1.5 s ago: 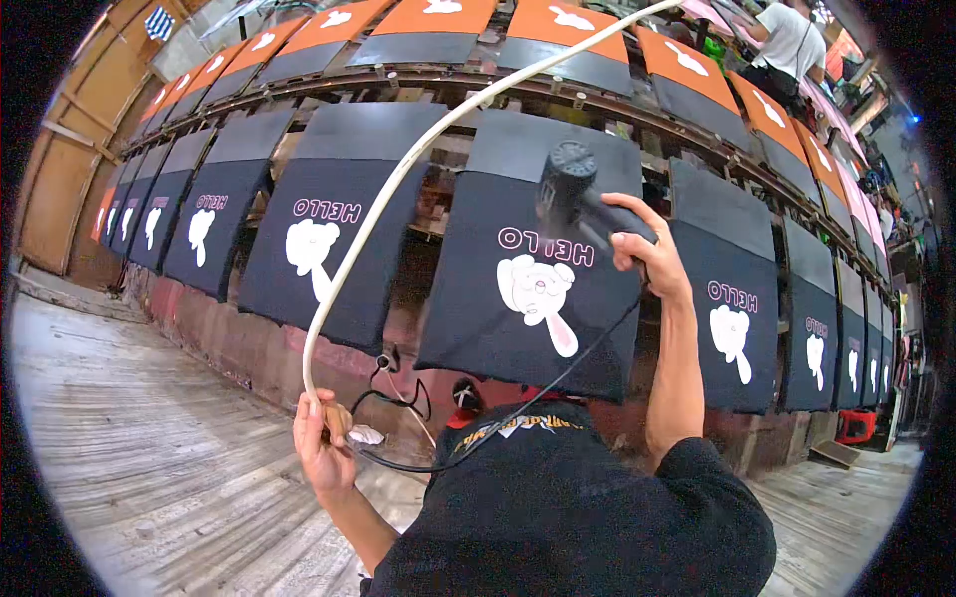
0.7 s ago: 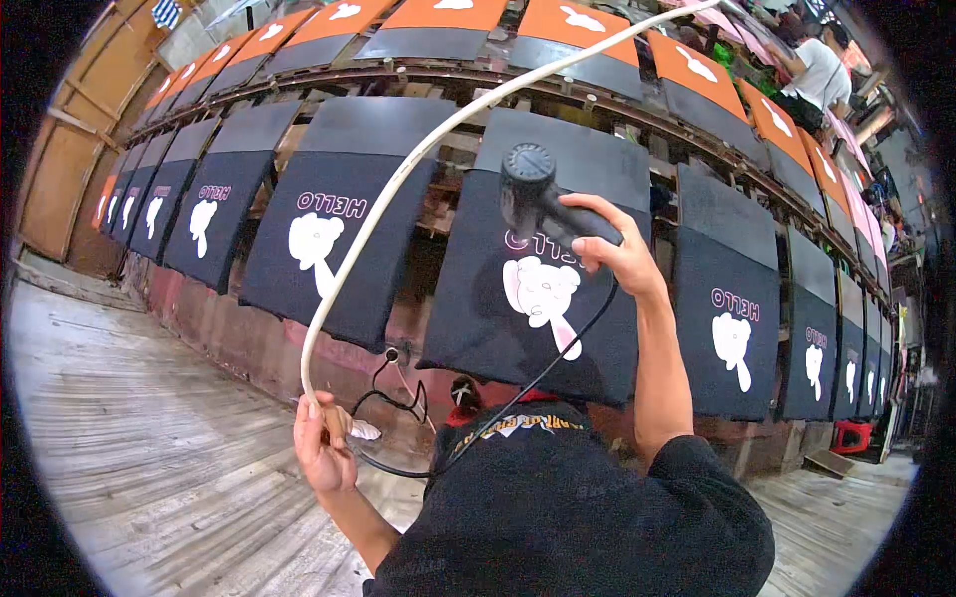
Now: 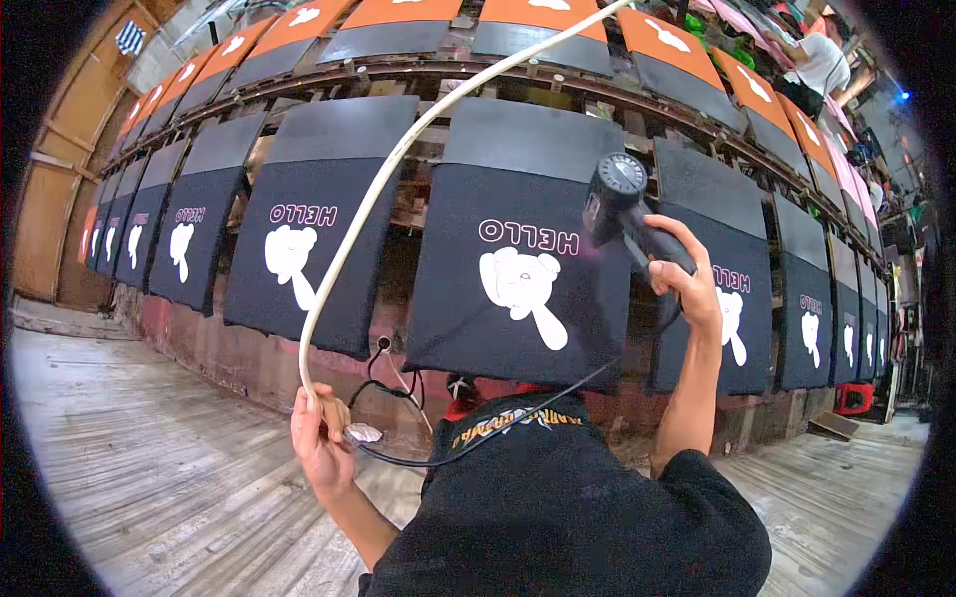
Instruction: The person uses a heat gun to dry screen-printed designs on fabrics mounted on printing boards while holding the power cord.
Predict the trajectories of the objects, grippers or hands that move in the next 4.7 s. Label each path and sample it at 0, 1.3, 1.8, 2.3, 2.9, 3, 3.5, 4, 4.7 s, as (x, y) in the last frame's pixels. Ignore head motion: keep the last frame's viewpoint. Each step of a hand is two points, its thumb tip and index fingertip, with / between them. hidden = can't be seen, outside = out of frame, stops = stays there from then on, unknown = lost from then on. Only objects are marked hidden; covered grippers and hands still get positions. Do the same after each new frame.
black heat gun: (615, 201) (273, 181) (239, 165) (197, 187) (219, 180) (229, 173) (243, 187) (206, 189) (213, 193)
white power cord: (408, 139) (321, 229) (272, 246) (234, 271) (197, 228) (199, 215) (207, 203) stops
left hand: (305, 397)/(324, 386) (212, 423)/(225, 415) (176, 376)/(193, 372) (162, 364)/(176, 361) (149, 340)/(157, 338) (150, 337)/(157, 334) (148, 325)/(157, 322) stops
right hand: (654, 265)/(647, 222) (304, 213)/(297, 171) (252, 198)/(261, 166) (211, 206)/(213, 182) (226, 210)/(233, 177) (233, 210)/(244, 175) (244, 230)/(260, 193) (210, 226)/(221, 195) (219, 228)/(227, 195)

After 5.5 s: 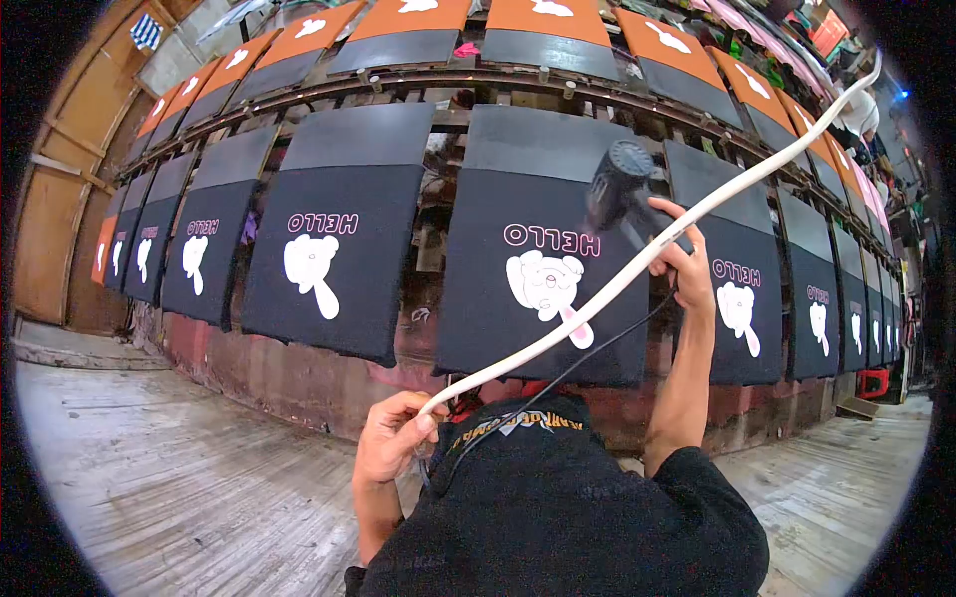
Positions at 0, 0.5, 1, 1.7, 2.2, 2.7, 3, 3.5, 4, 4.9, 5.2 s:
black heat gun: (621, 190) (539, 175) (540, 202) (632, 197) (547, 188) (541, 180) (615, 184) (536, 188) (318, 178) (231, 179) (212, 194)
white power cord: (662, 239) (651, 251) (651, 254) (661, 244) (654, 250) (651, 257) (652, 250) (598, 331) (435, 378) (286, 370) (269, 337)
left hand: (429, 421)/(440, 410) (417, 428)/(429, 416) (418, 427)/(427, 416) (428, 421)/(439, 410) (422, 424)/(432, 414) (413, 423)/(424, 412) (421, 415)/(431, 403) (387, 442)/(389, 440) (292, 441)/(297, 444) (197, 388)/(208, 390) (184, 374)/(196, 381)
right hand: (655, 245)/(650, 205) (577, 228)/(569, 185) (589, 254)/(577, 209) (657, 256)/(658, 219) (591, 239)/(584, 198) (581, 236)/(573, 193) (647, 244)/(644, 201) (577, 252)/(581, 203) (352, 229)/(362, 172) (244, 206)/(250, 178) (222, 221)/(229, 194)

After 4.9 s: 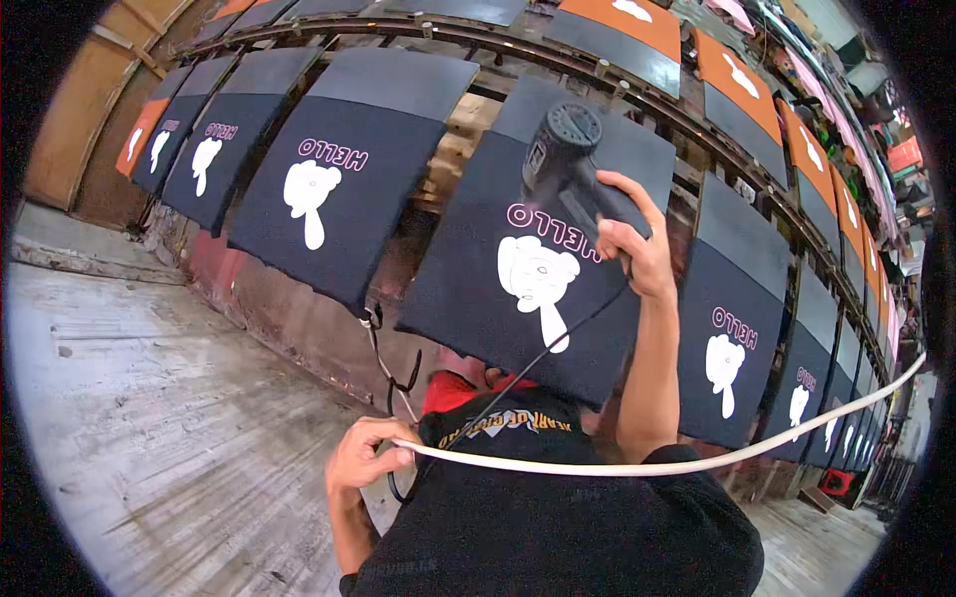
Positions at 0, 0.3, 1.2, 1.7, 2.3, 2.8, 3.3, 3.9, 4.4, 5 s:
black heat gun: (565, 160) (523, 162) (644, 224) (558, 186) (533, 182) (616, 219) (640, 195) (529, 149) (547, 174) (631, 215)
white power cord: (668, 469) (636, 429) (645, 426) (639, 428) (639, 433) (653, 418) (650, 424) (625, 437) (628, 427) (648, 415)
left hand: (415, 457)/(414, 449) (361, 420)/(366, 422) (374, 418)/(381, 413) (366, 424)/(374, 417) (372, 430)/(377, 425) (382, 425)/(385, 417) (383, 425)/(386, 419) (374, 432)/(377, 424) (376, 426)/(380, 418) (380, 417)/(384, 410)
right hand: (603, 226)/(600, 180) (561, 229)/(560, 181) (658, 295)/(674, 252) (586, 263)/(595, 214) (563, 257)/(568, 208) (640, 297)/(649, 251) (651, 261)/(664, 222) (558, 216)/(563, 172) (583, 248)/(585, 201) (658, 289)/(668, 245)

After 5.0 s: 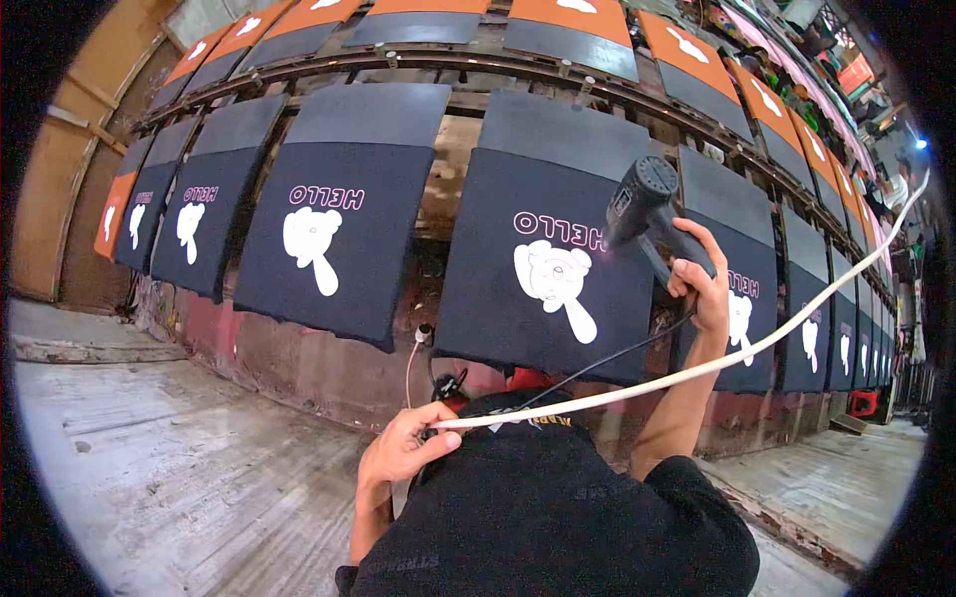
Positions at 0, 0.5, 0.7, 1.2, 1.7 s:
black heat gun: (641, 203) (619, 177) (575, 176) (580, 174) (615, 205)
white power cord: (698, 370) (698, 368) (696, 371) (695, 377) (640, 425)
left hand: (457, 439)/(457, 433) (457, 440)/(454, 434) (456, 441)/(452, 435) (452, 445)/(453, 439) (396, 471)/(400, 462)
right hand: (679, 262)/(677, 222) (651, 235)/(648, 196) (625, 233)/(616, 191) (620, 239)/(611, 196) (631, 276)/(645, 221)

